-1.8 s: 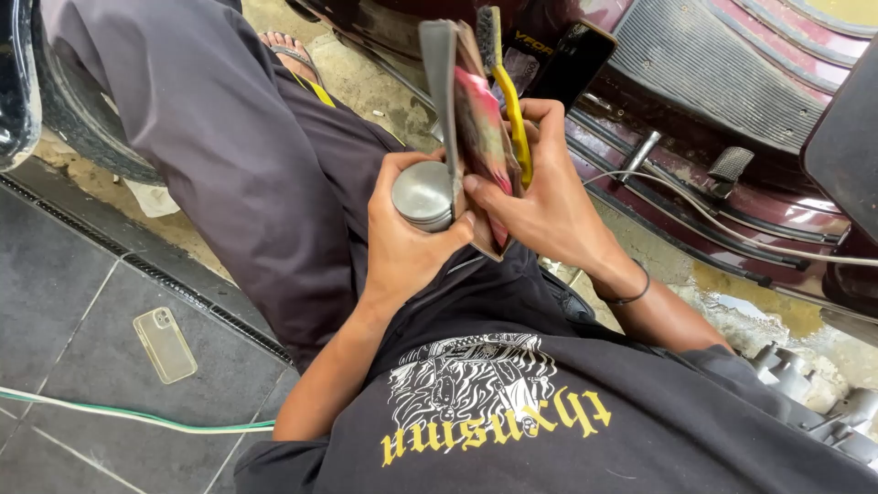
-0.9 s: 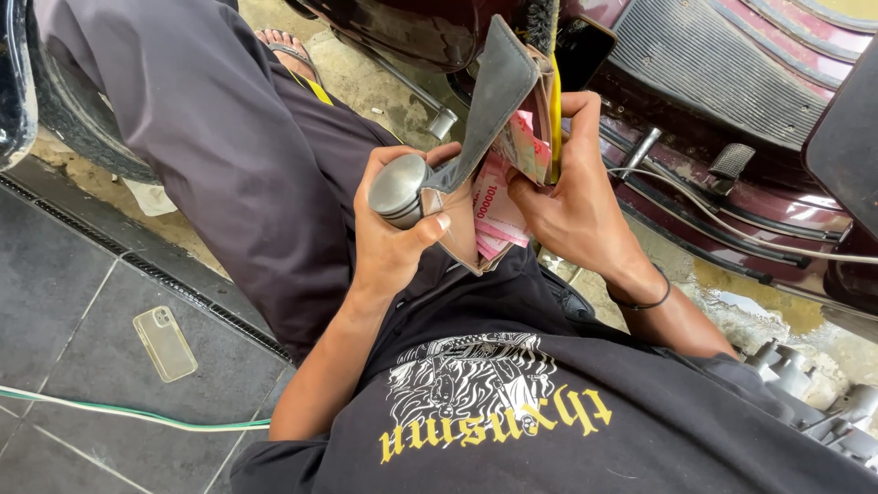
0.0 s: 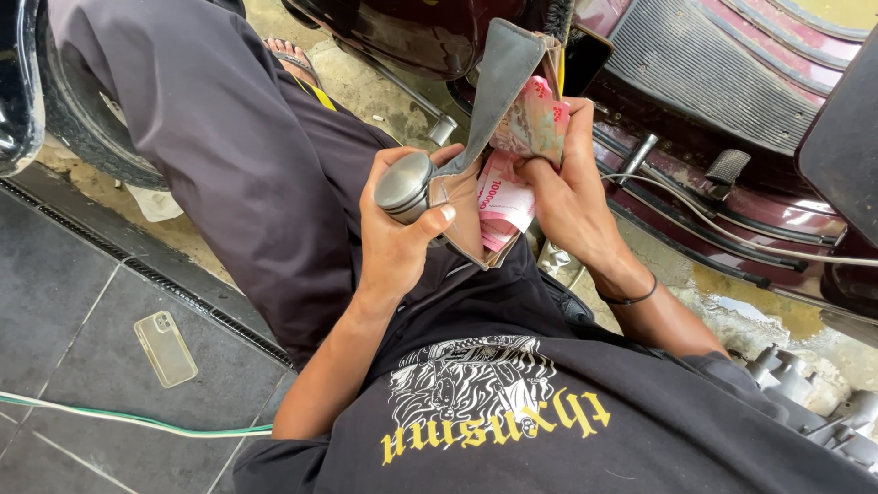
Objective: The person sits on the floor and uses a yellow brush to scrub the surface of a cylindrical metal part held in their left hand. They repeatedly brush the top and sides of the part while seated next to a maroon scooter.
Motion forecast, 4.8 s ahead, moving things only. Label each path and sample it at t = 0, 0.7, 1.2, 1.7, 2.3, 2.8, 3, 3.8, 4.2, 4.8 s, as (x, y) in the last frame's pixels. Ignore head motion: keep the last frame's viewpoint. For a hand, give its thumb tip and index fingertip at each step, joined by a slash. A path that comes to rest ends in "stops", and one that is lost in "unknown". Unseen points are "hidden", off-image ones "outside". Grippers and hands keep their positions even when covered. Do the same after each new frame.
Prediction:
cylindrical metal piston: (405, 187) (434, 194) (414, 189) (426, 192) (436, 210) (420, 214) (357, 201) (356, 214) (361, 212) (371, 227)
yellow wire brush: (561, 62) (555, 42) (574, 44) (549, 74) (525, 91) (577, 69) (494, 124) (451, 143) (455, 175) (444, 204)
dark leather wallet: (502, 144) (514, 148) (518, 152) (510, 153) (501, 181) (509, 196) (432, 192) (417, 197) (418, 200) (435, 210)
left hand: (451, 204)/(427, 166) (481, 217)/(450, 165) (460, 210)/(436, 165) (477, 222)/(447, 163) (474, 241)/(458, 186) (463, 235)/(443, 192) (396, 202)/(369, 174) (390, 207)/(380, 177) (394, 212)/(385, 182) (425, 248)/(380, 188)
right hand: (527, 163)/(543, 127) (506, 124)/(555, 79) (538, 136)/(566, 87) (505, 149)/(539, 61) (502, 160)/(535, 62) (510, 160)/(547, 128) (438, 248)/(469, 171) (440, 234)/(432, 181) (433, 244)/(436, 211) (457, 244)/(441, 221)

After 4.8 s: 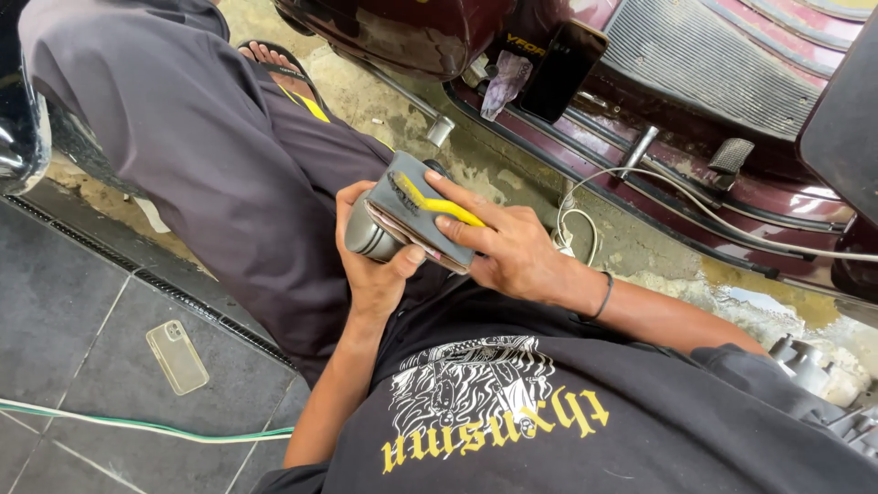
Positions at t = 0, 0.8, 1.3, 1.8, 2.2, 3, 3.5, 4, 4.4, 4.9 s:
cylindrical metal piston: (368, 232) (395, 225) (399, 226) (412, 234) (409, 232) (410, 252) (416, 253) (423, 249) (418, 248) (416, 245)
yellow wire brush: (439, 206) (647, 108) (649, 102) (684, 100) (684, 85) (472, 85) (472, 83) (471, 80) (573, 86) (604, 98)
dark leather wallet: (425, 214) (629, 129) (627, 131) (653, 135) (669, 130) stops
crumpled purple banknote: (505, 84) (505, 84) (505, 84) (505, 84) (505, 84) (506, 80) (508, 84) (505, 90) (549, 98) (549, 98)
left hand: (421, 251)/(376, 192) (444, 235)/(404, 183) (446, 236)/(419, 196) (458, 243)/(428, 206) (454, 239)/(422, 204) (456, 253)/(420, 221) (461, 255)/(427, 222) (468, 252)/(435, 217) (463, 250)/(429, 217) (461, 242)/(427, 216)
right hand: (453, 246)/(436, 223) (635, 164)/(636, 142) (628, 155)/(631, 138) (656, 165)/(659, 134) (690, 121)/(666, 121) (500, 81)/(488, 63) (492, 79)/(502, 107) (488, 67)/(481, 52) (565, 107)/(564, 106) (596, 132)/(596, 126)

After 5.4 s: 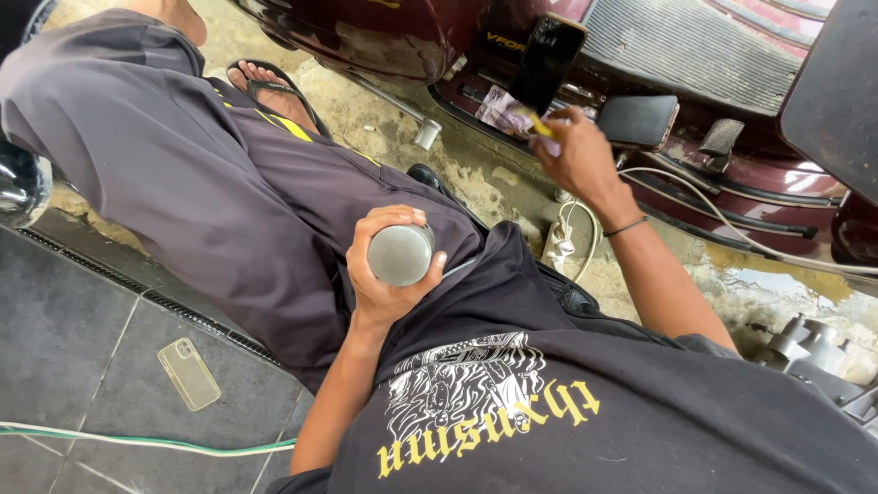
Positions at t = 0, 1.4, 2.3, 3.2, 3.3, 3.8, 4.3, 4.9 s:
cylindrical metal piston: (399, 254) (416, 227) (441, 230) (422, 219) (424, 221) (420, 235) (405, 234) (402, 237)
yellow wire brush: (539, 126) (504, 160) (465, 244) (471, 207) (460, 243) (453, 186) (436, 208) (430, 208)
left hand: (446, 249)/(411, 224) (434, 226)/(415, 196) (474, 234)/(447, 204) (451, 213)/(425, 187) (464, 220)/(428, 189) (461, 233)/(434, 206) (447, 242)/(422, 206) (443, 240)/(414, 207)
right hand: (538, 146)/(538, 134) (523, 157)/(520, 176) (456, 245)/(487, 248) (475, 205)/(484, 207) (459, 242)/(471, 246) (467, 184)/(467, 205) (518, 157)/(514, 150) (575, 130)/(583, 126)

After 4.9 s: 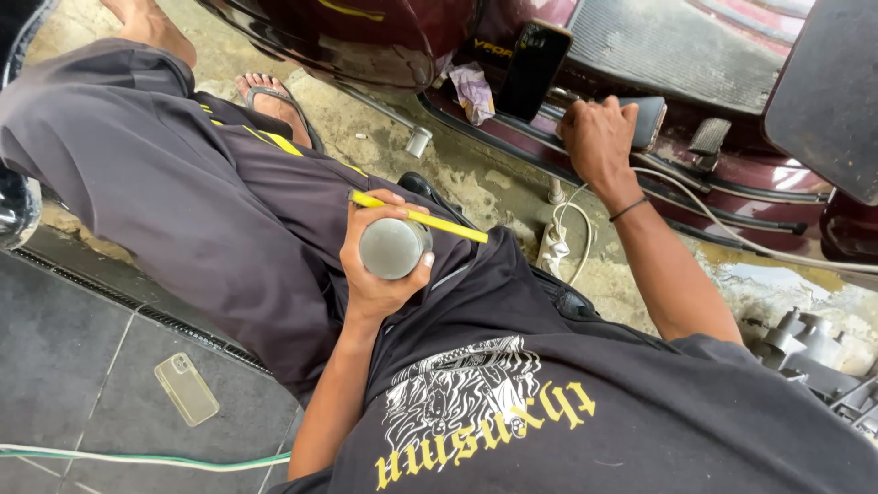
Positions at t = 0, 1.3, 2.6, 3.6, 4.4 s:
crumpled purple banknote: (471, 92) (458, 76) (456, 104) stops
right hand: (563, 130)/(571, 127) (471, 96)/(476, 95) (446, 75)/(470, 96) (492, 95)/(493, 101) (484, 111)/(473, 107)

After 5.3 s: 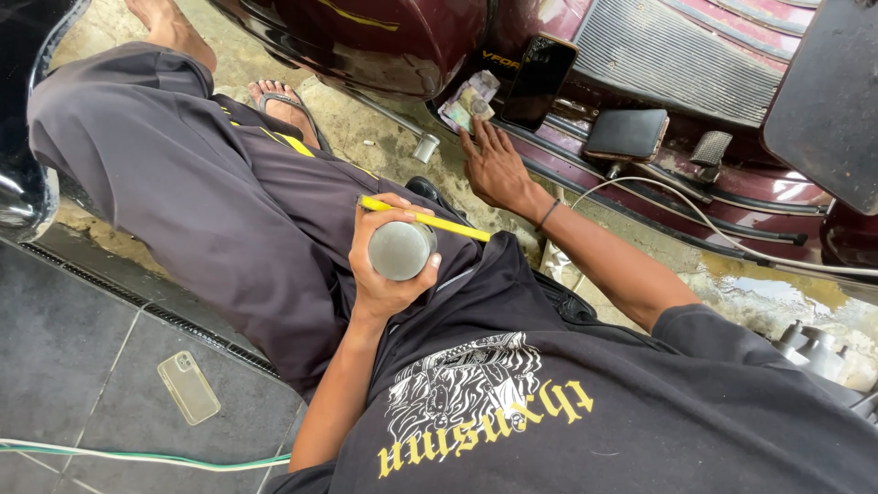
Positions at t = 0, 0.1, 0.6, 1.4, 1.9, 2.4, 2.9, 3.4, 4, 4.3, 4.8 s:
cylindrical metal piston: (399, 250) (400, 250) (403, 252) (434, 240) (429, 211) (434, 227) (427, 221) (426, 226) (415, 228) stops
yellow wire brush: (425, 220) (426, 219) (429, 221) (447, 192) (468, 211) (474, 226) (477, 219) (480, 217) (480, 203) (484, 204) (480, 218)
left hand: (441, 251)/(411, 220) (442, 251)/(412, 221) (444, 254)/(415, 222) (468, 239)/(447, 207) (464, 214)/(439, 181) (463, 221)/(440, 201) (459, 218)/(430, 195) (459, 218)/(429, 199) (454, 215)/(417, 198) (447, 216)/(413, 202) (444, 217)/(412, 199)
right hand: (465, 164)/(461, 130) (456, 161)/(457, 127) (456, 144)/(457, 107) (467, 190)/(449, 185) (462, 208)/(487, 212) (463, 230)/(497, 229) (463, 224)/(488, 223) (445, 233)/(469, 228) (446, 217)/(462, 210) (446, 216)/(464, 217) (437, 232)/(458, 235)

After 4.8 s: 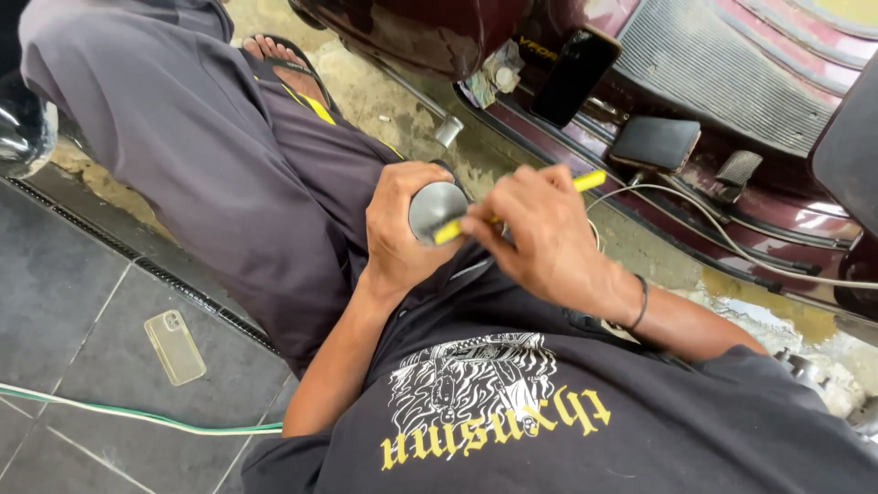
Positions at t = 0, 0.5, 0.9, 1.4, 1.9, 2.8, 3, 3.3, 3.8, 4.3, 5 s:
cylindrical metal piston: (438, 213) (437, 211) (436, 208) (444, 217) (478, 226) (465, 234) (462, 233) (453, 234) (454, 229) (452, 229) (423, 234)
yellow wire brush: (510, 210) (513, 212) (525, 188) (535, 196) (565, 213) (550, 210) (549, 208) (541, 210) (536, 198) (536, 194) (521, 189)
left hand: (473, 205)/(443, 182) (477, 205)/(443, 177) (471, 198)/(443, 173) (478, 211)/(451, 185) (506, 231)/(490, 196) (495, 233)/(476, 206) (495, 229)/(471, 202) (485, 229)/(461, 204) (494, 233)/(460, 198) (496, 236)/(460, 197) (472, 248)/(430, 193)
right hand: (463, 219)/(485, 225) (463, 221)/(491, 225) (480, 195)/(509, 199) (487, 212)/(512, 214) (512, 230)/(540, 229) (498, 238)/(523, 226) (493, 237)/(523, 227) (479, 241)/(512, 231) (467, 254)/(504, 222) (467, 253)/(503, 220) (438, 260)/(481, 224)

